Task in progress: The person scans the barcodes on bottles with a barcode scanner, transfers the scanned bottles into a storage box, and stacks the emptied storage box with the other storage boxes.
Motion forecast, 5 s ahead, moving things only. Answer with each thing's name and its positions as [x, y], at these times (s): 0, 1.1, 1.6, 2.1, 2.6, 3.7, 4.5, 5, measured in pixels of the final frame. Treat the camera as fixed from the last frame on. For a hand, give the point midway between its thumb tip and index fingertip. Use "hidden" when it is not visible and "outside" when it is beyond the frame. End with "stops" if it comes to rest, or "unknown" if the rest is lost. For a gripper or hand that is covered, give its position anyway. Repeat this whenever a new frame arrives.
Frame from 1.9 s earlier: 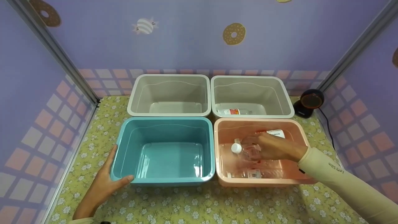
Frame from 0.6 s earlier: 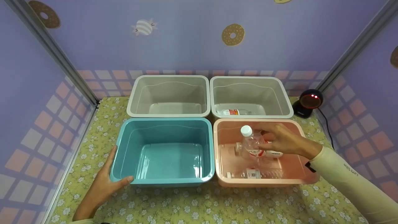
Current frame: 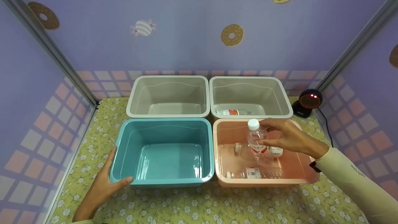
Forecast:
clear bottle with white cap and red-and-white label: [259, 144] [277, 132] [293, 124] [303, 118] [314, 112] [328, 105] [322, 112] [320, 116]
right hand: [256, 133] [280, 119] [300, 112] [313, 105] [324, 100] [340, 93] [330, 101] [327, 105]

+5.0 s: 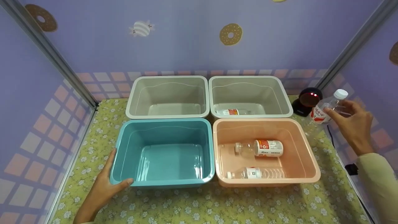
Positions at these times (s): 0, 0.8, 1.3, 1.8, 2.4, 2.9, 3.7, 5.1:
right hand: [327, 104] [328, 108] [326, 110] [325, 111] [323, 111] [321, 110] [325, 107] [326, 98]

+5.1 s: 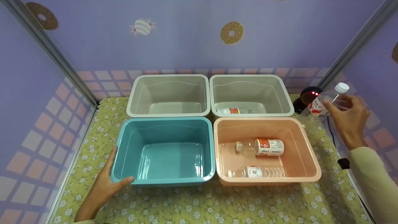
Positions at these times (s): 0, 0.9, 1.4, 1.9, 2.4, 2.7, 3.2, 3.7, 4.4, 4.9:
clear bottle with white cap and red-and-white label: [319, 106] [315, 99] [314, 95] [309, 91] [298, 90] [293, 90] [285, 88] [275, 86] [264, 85] [256, 85]
right hand: [327, 97] [324, 87] [323, 81] [318, 77] [307, 76] [300, 77] [292, 75] [282, 73] [269, 72] [261, 71]

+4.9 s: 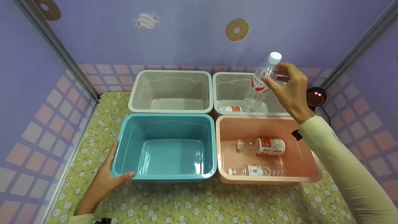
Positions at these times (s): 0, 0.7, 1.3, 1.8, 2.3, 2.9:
clear bottle with white cap and red-and-white label: [260, 83] [247, 84] [236, 86] [231, 85] [228, 84] [222, 83]
right hand: [266, 70] [252, 71] [240, 71] [235, 72] [231, 71] [224, 69]

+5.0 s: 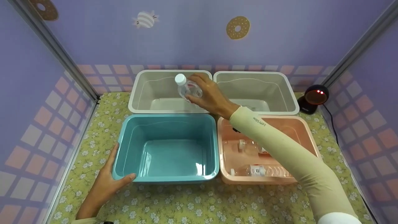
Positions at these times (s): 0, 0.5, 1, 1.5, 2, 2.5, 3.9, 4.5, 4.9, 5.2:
clear bottle with white cap and red-and-white label: [190, 92] [184, 97] [179, 102] [178, 104] [176, 104] [177, 99] stops
right hand: [184, 85] [177, 91] [174, 97] [172, 99] [174, 98] [183, 100] [206, 125] [224, 138] [231, 149] [234, 156]

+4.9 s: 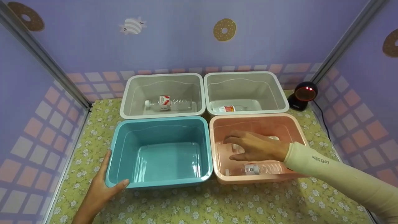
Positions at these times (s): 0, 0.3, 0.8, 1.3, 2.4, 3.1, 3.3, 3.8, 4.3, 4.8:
clear ribbed bottle with white cap and small white label: [254, 169] [254, 169] [254, 169] [254, 169] [253, 170] [252, 170] [252, 169] [251, 166] [251, 160] [251, 153]
right hand: [224, 149] [227, 157] [231, 161] [236, 166] [245, 169] [244, 169] [243, 170] [242, 166] [240, 159] [240, 152]

